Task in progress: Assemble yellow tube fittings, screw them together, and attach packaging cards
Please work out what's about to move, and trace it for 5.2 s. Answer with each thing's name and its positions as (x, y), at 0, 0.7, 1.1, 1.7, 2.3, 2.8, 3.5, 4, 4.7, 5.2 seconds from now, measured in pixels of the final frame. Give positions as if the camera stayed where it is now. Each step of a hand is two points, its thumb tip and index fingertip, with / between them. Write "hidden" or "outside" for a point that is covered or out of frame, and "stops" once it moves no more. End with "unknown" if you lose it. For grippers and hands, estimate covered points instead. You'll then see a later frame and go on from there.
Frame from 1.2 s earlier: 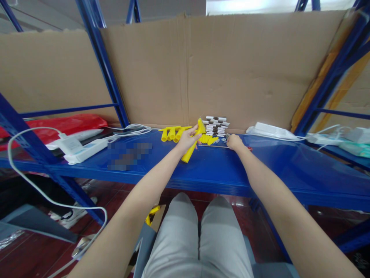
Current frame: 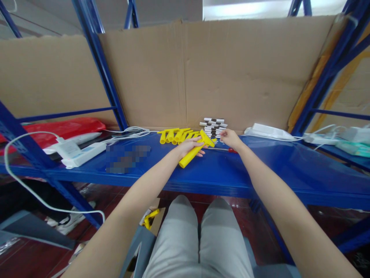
yellow T-shaped plastic handle: (194, 151) (195, 154) (195, 155) (195, 154) (195, 154) (195, 154) (196, 152) (194, 149) (187, 143) (187, 144)
left hand: (204, 145)/(202, 136) (205, 148)/(205, 141) (206, 148)/(206, 141) (205, 148)/(207, 140) (206, 147)/(208, 139) (207, 148)/(211, 140) (206, 145)/(209, 137) (202, 140)/(204, 131) (190, 134)/(186, 127) (190, 134)/(186, 127)
right hand: (221, 138)/(217, 135) (206, 138)/(208, 137) (207, 139)/(208, 138) (207, 138)/(208, 137) (205, 140)/(207, 138) (207, 140)/(209, 138) (204, 136)/(209, 137) (206, 136)/(208, 131) (225, 154)/(229, 151) (228, 152)/(227, 150)

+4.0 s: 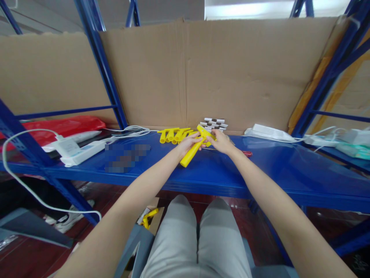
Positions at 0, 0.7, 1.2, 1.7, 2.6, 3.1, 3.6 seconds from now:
yellow T-shaped plastic handle: (194, 149) (187, 143) (187, 143) (187, 145) (189, 150) stops
red-handled screwdriver: (242, 153) (226, 150) (227, 150) (230, 136) stops
left hand: (202, 139)/(204, 131) (190, 134)/(187, 127) (191, 134)/(186, 127) (191, 136)/(187, 128) (195, 141)/(191, 134) stops
right hand: (206, 136)/(208, 131) (225, 154)/(229, 152) (228, 152)/(227, 151) (231, 138)/(232, 137) stops

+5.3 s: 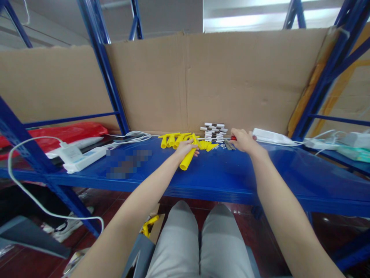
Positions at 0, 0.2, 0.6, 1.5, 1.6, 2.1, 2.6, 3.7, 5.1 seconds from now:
yellow T-shaped plastic handle: (189, 155) (187, 153) (181, 142) (178, 138) stops
red-handled screwdriver: (229, 138) (227, 136) (219, 132) (214, 131) stops
left hand: (197, 146)/(194, 138) (195, 144)/(192, 134) (188, 137)/(184, 125) (181, 133)/(181, 121) stops
right hand: (231, 140)/(229, 138) (229, 138)/(228, 136) (223, 136)/(224, 136) (219, 135)/(219, 133) (219, 135)/(219, 132) (219, 135)/(220, 134) (221, 135)/(220, 135) (221, 135)/(222, 132) (220, 136)/(222, 135)

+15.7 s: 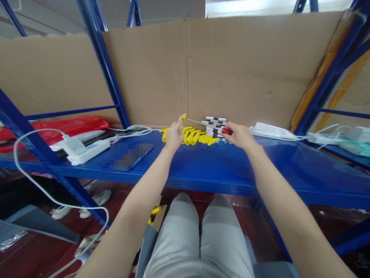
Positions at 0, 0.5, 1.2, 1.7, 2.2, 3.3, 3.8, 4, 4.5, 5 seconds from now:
yellow T-shaped plastic handle: (178, 132) (178, 132) (185, 139) (186, 141) (186, 147) (203, 154) stops
red-handled screwdriver: (216, 127) (217, 130) (226, 145) (228, 147) (241, 147) (244, 148) stops
left hand: (181, 126)/(183, 115) (181, 128)/(185, 116) (190, 139)/(199, 136) (191, 142)/(201, 138) (197, 146)/(201, 140) (209, 149)/(211, 145) (191, 136)/(194, 134) (192, 137)/(195, 135) (193, 137)/(197, 134) (194, 139)/(199, 136)
right hand: (222, 133)/(223, 132) (221, 134)/(221, 134) (227, 147)/(226, 147) (231, 150)/(230, 149) (244, 147)/(242, 147) (247, 146)/(245, 142) (244, 148)/(243, 143) (245, 148)/(243, 144) (236, 138)/(236, 136) (223, 135)/(222, 122)

